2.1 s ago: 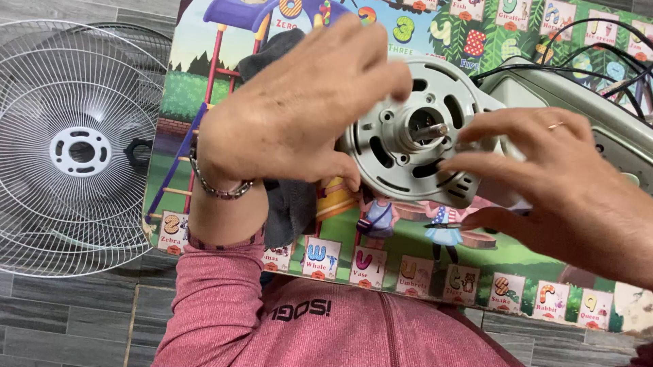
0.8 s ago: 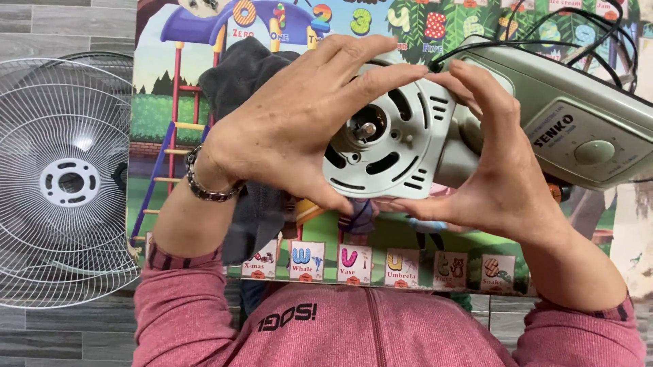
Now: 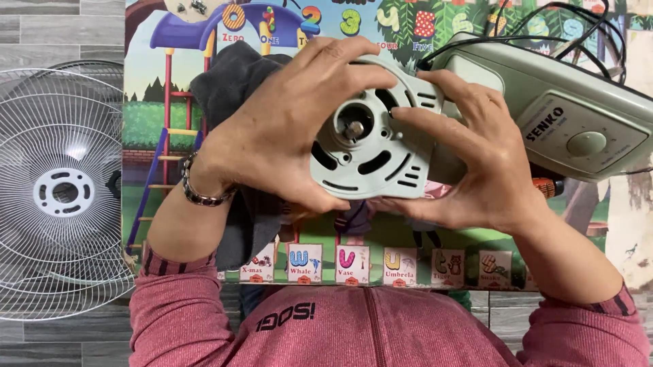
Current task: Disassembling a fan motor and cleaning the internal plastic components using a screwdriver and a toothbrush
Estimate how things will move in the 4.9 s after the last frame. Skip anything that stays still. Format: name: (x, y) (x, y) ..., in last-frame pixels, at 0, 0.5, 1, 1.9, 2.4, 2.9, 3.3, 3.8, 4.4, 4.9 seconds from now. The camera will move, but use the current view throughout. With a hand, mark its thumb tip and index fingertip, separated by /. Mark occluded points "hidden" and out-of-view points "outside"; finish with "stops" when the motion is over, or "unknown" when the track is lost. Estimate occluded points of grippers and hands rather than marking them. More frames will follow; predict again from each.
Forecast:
round slotted plastic motor cover: (367, 133) (366, 126) (371, 140) (140, 67) (141, 43) (148, 48) (107, 66) (100, 74) (155, 50) (143, 51)
left hand: (343, 194)/(391, 81) (340, 191)/(390, 66) (332, 222)/(398, 59) (99, 167)/(140, 4) (29, 43)/outside (52, 44)/outside (23, 59)/(110, 10) (9, 71)/(106, 14) (99, 70)/(154, 19) (115, 59)/(151, 19)
right hand: (392, 198)/(398, 113) (388, 195)/(422, 66) (396, 238)/(453, 62) (446, 232)/(492, 77) (458, 215)/(489, 75) (548, 179)/(538, 159) (593, 206)/(586, 193) (503, 255)/(485, 205) (463, 302)/(455, 289) (497, 239)/(496, 224)

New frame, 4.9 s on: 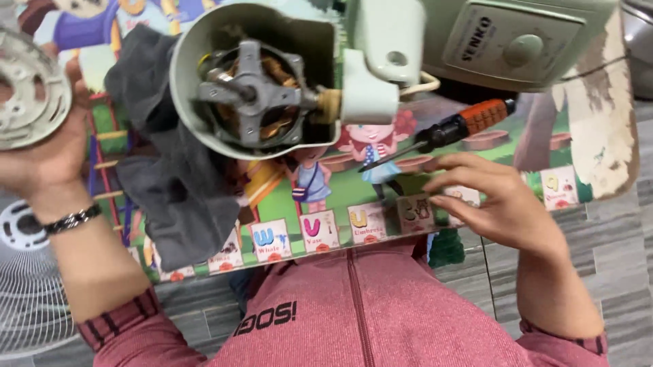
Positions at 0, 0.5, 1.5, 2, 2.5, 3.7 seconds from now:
round slotted plastic motor cover: (22, 90) (18, 69) hidden hidden outside outside
pale green fan body with motor: (383, 61) (383, 61) (383, 61) (383, 61) (383, 61) (372, 129)
dark grey cloth: (168, 153) (168, 153) (168, 153) (102, 229) (63, 159) (82, 26)
left hand: outside/(23, 53) outside/(21, 36) unknown
right hand: (437, 205)/(432, 191) (514, 105)/(521, 92) (234, 200)/(157, 191) (151, 280)/(112, 300) (88, 226)/(116, 150) (496, 111)/(516, 42)

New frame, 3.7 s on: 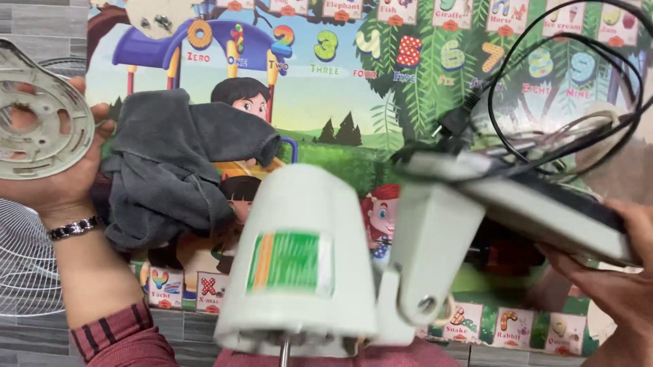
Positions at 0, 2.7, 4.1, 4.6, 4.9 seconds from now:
round slotted plastic motor cover: (33, 117) (130, 198) (192, 110) (167, 169) (224, 173)
pale green fan body with motor: (423, 234) (423, 223) (413, 138) (434, 122) (434, 122)
left hand: outside/(40, 84) (103, 226)/(64, 211) (96, 119)/(128, 78) (48, 133)/(121, 108) (105, 142)/(213, 118)
right hand: (554, 250)/(605, 198) (621, 218)/(598, 216) (600, 122)/(599, 93) unknown

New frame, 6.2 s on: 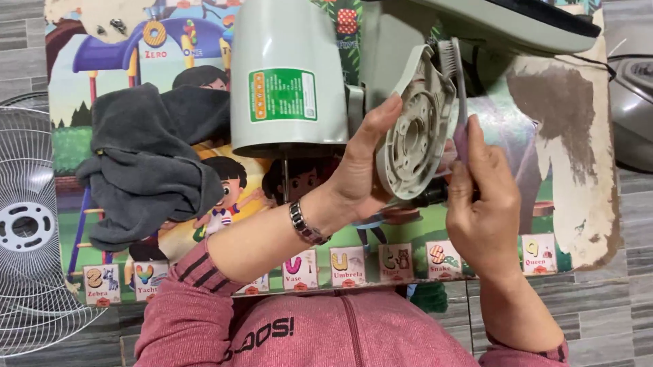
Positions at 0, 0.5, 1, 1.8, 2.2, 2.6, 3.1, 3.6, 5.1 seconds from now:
round slotted plastic motor cover: (416, 127) (417, 104) (404, 104) (405, 125) (401, 124) (392, 116) (393, 116) (403, 133) (405, 143)
purple-grey toothbrush: (461, 112) (480, 121) (416, 159) (454, 140) (441, 162) (434, 159) (433, 161) (445, 117) (437, 131)
left hand: (398, 109)/(438, 99) (403, 85)/(443, 75) (379, 80)/(430, 70) (375, 80)/(435, 86) (372, 74)/(433, 75) (356, 74)/(422, 58) (355, 70)/(425, 53) (375, 89)/(432, 74) (373, 88)/(428, 86)
right hand: (452, 170)/(464, 120) (463, 179)/(469, 132) (441, 202)/(430, 160) (467, 184)/(453, 157) (472, 192)/(458, 159) (465, 200)/(448, 168) (465, 192)/(450, 165) (452, 165)/(446, 137) (441, 180)/(434, 147)

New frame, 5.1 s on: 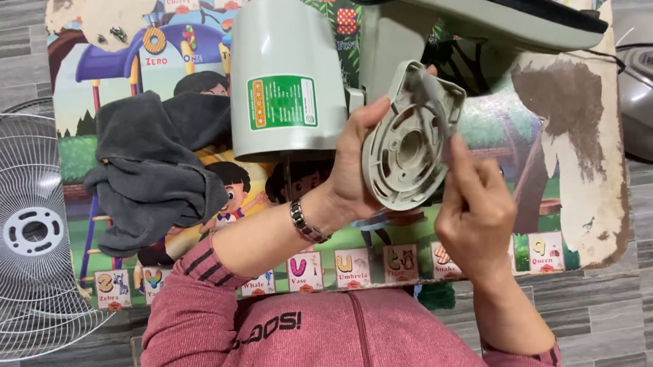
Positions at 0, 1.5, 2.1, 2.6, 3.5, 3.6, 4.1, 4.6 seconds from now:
round slotted plastic motor cover: (411, 141) (379, 119) (382, 123) (372, 117) (374, 118) (388, 133) (354, 112) (359, 121)
purple-grey toothbrush: (445, 127) (406, 165) (398, 190) (400, 193) (409, 175) (411, 165) (420, 148) (429, 123)
left hand: (377, 86)/(435, 81) (336, 94)/(397, 52) (341, 85)/(408, 57) (326, 78)/(397, 51) (331, 83)/(397, 51) (344, 90)/(411, 65) (304, 86)/(358, 52) (311, 82)/(376, 51)
right hand: (450, 177)/(442, 143) (433, 196)/(424, 168) (435, 211)/(416, 193) (438, 219)/(415, 197) (437, 206)/(420, 182) (432, 200)/(419, 178) (434, 183)/(429, 158) (440, 163)/(437, 135)

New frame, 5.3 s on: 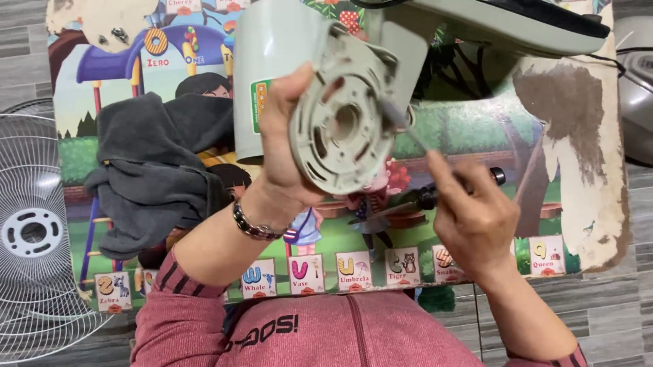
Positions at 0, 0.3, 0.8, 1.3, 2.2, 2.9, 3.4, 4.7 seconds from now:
round slotted plastic motor cover: (344, 114) (354, 114) (358, 119) (369, 123) (381, 118) (353, 100) (387, 117) (340, 111)
purple-grey toothbrush: (420, 145) (424, 139) (443, 132) (448, 138) (438, 150) (399, 177) (428, 150) (392, 203)
left hand: (315, 76)/(384, 48) (336, 91)/(386, 75) (332, 99)/(381, 41) (348, 110)/(389, 38) (349, 141)/(377, 52) (325, 144)/(354, 48) (365, 171)/(355, 83) (308, 109)/(348, 32)
right hand: (453, 172)/(433, 149) (444, 172)/(438, 140) (452, 178)/(448, 146) (462, 175)/(456, 149) (444, 204)/(442, 172) (415, 219)/(413, 178) (424, 208)/(430, 171) (412, 235)/(406, 195)

